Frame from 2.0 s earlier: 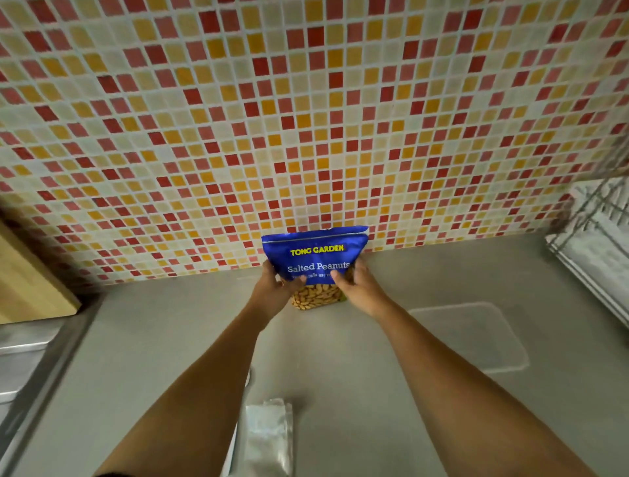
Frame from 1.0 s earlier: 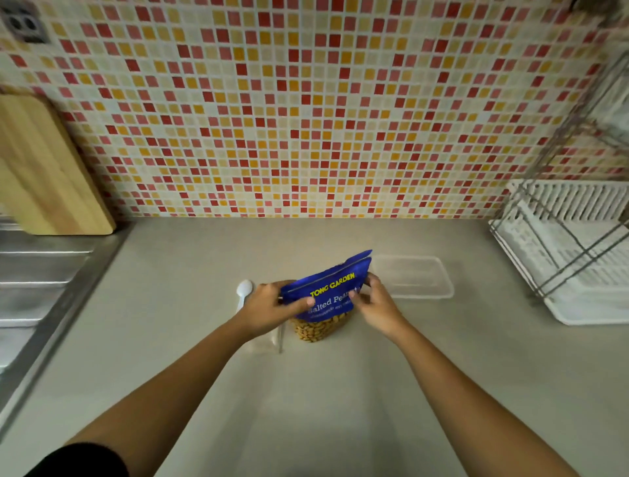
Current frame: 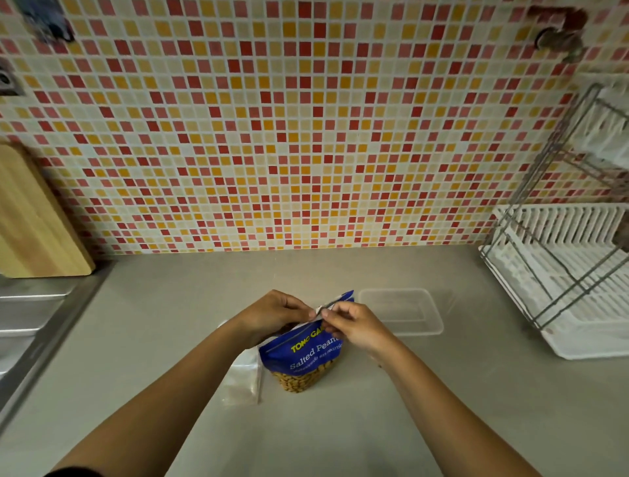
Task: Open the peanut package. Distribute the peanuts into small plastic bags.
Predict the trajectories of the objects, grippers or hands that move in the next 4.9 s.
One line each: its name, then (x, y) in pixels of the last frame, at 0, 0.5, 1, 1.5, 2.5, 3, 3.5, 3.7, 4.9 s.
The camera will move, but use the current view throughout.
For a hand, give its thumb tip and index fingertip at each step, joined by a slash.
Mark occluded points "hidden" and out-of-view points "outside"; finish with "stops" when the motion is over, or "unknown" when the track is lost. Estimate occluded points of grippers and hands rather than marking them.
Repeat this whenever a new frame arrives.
blue salted peanuts pouch: (305, 349) (298, 342) (307, 333) (310, 331) (304, 310) stops
left hand: (314, 313)/(315, 318) (297, 287)/(298, 290) (311, 278)/(313, 273) (275, 329)/(279, 328) (251, 329)/(254, 320) (237, 378)/(226, 370) (226, 381)/(222, 361) (221, 376)/(219, 363) (273, 356)/(280, 354)
right hand: (321, 311)/(321, 318) (327, 315)/(331, 330) (324, 320)/(336, 340) (343, 324)/(339, 313) (340, 335)/(347, 322) (311, 390)/(329, 367) (311, 390)/(329, 359) (312, 390)/(329, 359) (312, 368)/(312, 357)

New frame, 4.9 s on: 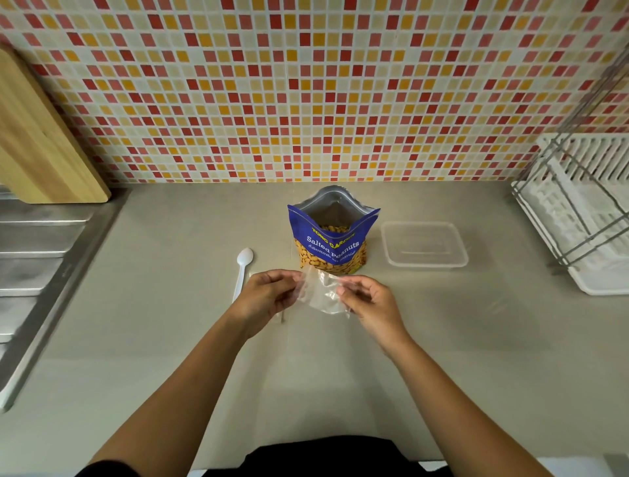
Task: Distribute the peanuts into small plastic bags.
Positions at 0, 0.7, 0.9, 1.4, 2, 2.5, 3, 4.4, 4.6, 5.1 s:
white plastic spoon: (241, 272) (241, 272) (241, 272) (241, 272) (241, 272) (241, 272) (241, 272) (310, 184) (312, 201) (318, 206)
small clear zip bag: (322, 291) (329, 287) (332, 287) (335, 274) (330, 274) (318, 276) (341, 272) (374, 223) stops
left hand: (298, 278)/(305, 276) (298, 280)/(316, 265) (307, 280)/(318, 274) (303, 272)/(307, 275) (299, 266)/(304, 274) (308, 276)/(311, 278) (240, 271)/(240, 282) (295, 174)/(297, 174) (316, 195)/(311, 196) (324, 192)/(315, 192)
right hand: (337, 290)/(337, 280) (352, 279)/(359, 259) (357, 277)/(357, 260) (355, 271)/(356, 278) (369, 262)/(370, 256) (304, 300)/(319, 252) (326, 281)/(338, 248) (359, 221)/(377, 197) (357, 225)/(371, 202) (356, 227)/(365, 202)

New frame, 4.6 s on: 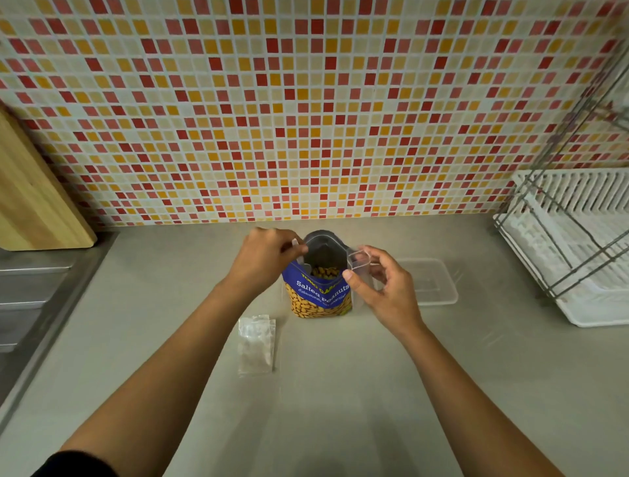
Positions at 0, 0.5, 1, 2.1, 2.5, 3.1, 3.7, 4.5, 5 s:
white plastic spoon: (300, 255) (305, 258) (310, 261) (286, 234) (308, 209) (313, 258) (315, 257) (286, 241) (296, 216)
small clear zip bag: (361, 271) (358, 266) (356, 270) (349, 257) (342, 249) (360, 259) (362, 265) (351, 259) (340, 254)
left hand: (304, 242)/(299, 242) (312, 238)/(303, 238) (302, 241)/(303, 250) (253, 209)/(248, 209) (299, 177)/(300, 189) (310, 239)/(304, 245) (300, 233)/(303, 243) (254, 215)/(253, 215) (275, 182)/(276, 188)
right hand: (346, 272)/(358, 247) (344, 273)/(352, 248) (341, 279)/(350, 251) (330, 265)/(346, 231) (318, 252)/(334, 227) (344, 255)/(357, 237) (348, 260)/(359, 242) (334, 265)/(351, 235) (320, 256)/(337, 231)

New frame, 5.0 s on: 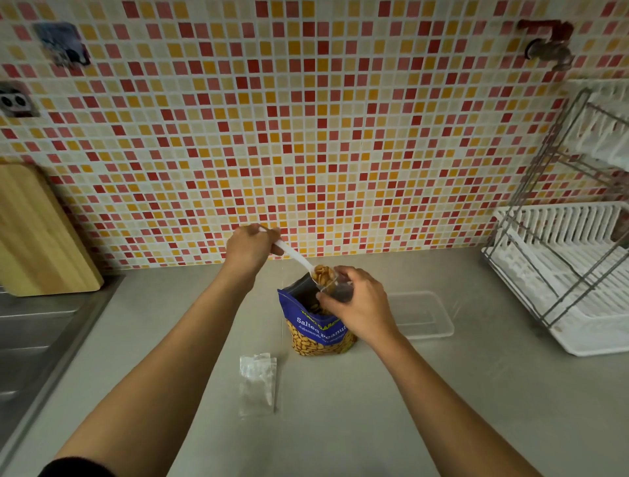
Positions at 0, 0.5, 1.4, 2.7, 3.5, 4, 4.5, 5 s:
white plastic spoon: (295, 256) (285, 228) (287, 289) (287, 289) (287, 289) (287, 289) (287, 289) hidden
small clear zip bag: (336, 289) (345, 296) (392, 291) (465, 382) (455, 379) stops
small clear zip bag: hidden hidden hidden hidden (261, 381) (256, 378) (290, 343) (346, 303)
left hand: (275, 226)/(276, 231) (274, 202)/(274, 212) (378, 306)/(382, 299) (435, 373)/(417, 363) (248, 371)/(250, 351) (246, 364)/(250, 357) (280, 341)/(285, 335) (321, 292)/(318, 276)
right hand: (317, 292)/(333, 268) (329, 279)/(345, 263) (388, 267)/(390, 268) (457, 348)/(455, 343) (306, 414)/(321, 389) (301, 409)/(318, 371) (311, 365)/(318, 354) (353, 319)/(364, 299)

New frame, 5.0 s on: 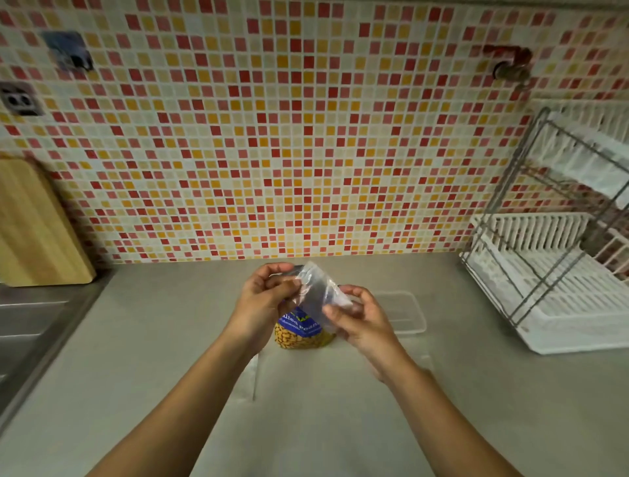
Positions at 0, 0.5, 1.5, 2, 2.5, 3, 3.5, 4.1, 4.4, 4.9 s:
white plastic spoon: hidden hidden hidden hidden (281, 288) (286, 290) (291, 291) (279, 278) (264, 271) (290, 233)
small clear zip bag: (318, 293) (326, 282) (312, 285) (314, 285) (328, 297) (327, 299) (327, 302) (342, 281) (322, 285) (314, 278)
left hand: (296, 282)/(294, 268) (294, 276)/(302, 270) (287, 275)/(291, 267) (296, 272)/(286, 258) (277, 274)/(276, 272) (289, 273)/(283, 275) (276, 277)/(284, 281) (249, 263)/(255, 266) (233, 255)/(238, 257) (274, 203)/(278, 211)
right hand: (324, 307)/(336, 290) (335, 283)/(349, 263) (297, 310)/(308, 252) (297, 298)/(304, 265) (313, 295)/(322, 277) (313, 297)/(324, 281) (312, 299)/(324, 282) (321, 285)/(334, 263) (306, 293)/(320, 265) (296, 275)/(309, 256)

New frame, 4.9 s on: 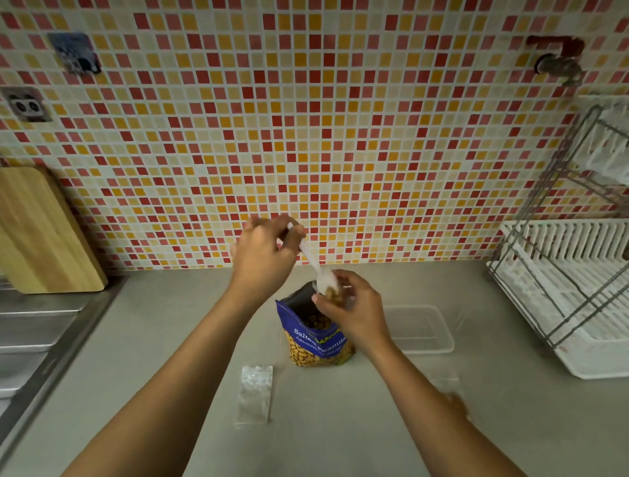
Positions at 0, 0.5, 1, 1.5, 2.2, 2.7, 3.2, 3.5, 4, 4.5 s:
white plastic spoon: (312, 257) (311, 285) (310, 305) (283, 295) (302, 262) (292, 267) (292, 305) stops
small clear zip bag: (334, 298) (351, 311) (352, 314) (354, 302) (334, 295) (345, 305) (372, 309) (383, 314) (410, 384) (420, 402)
left hand: (292, 218)/(296, 227) (309, 288)/(307, 286) (286, 283)/(297, 290) (250, 275)/(259, 278) (284, 225)/(292, 235) (271, 224)/(279, 234) (298, 292)/(285, 277) (378, 332)/(380, 323) (405, 396)/(404, 405) (409, 395)/(393, 397)
right hand: (315, 295)/(329, 273) (335, 309)/(348, 294) (337, 310)/(348, 296) (333, 308)/(348, 279) (313, 298)/(328, 274) (332, 287)/(348, 286) (361, 278)/(386, 286) (374, 291)/(386, 293) (417, 363)/(416, 360) (427, 373)/(427, 360)

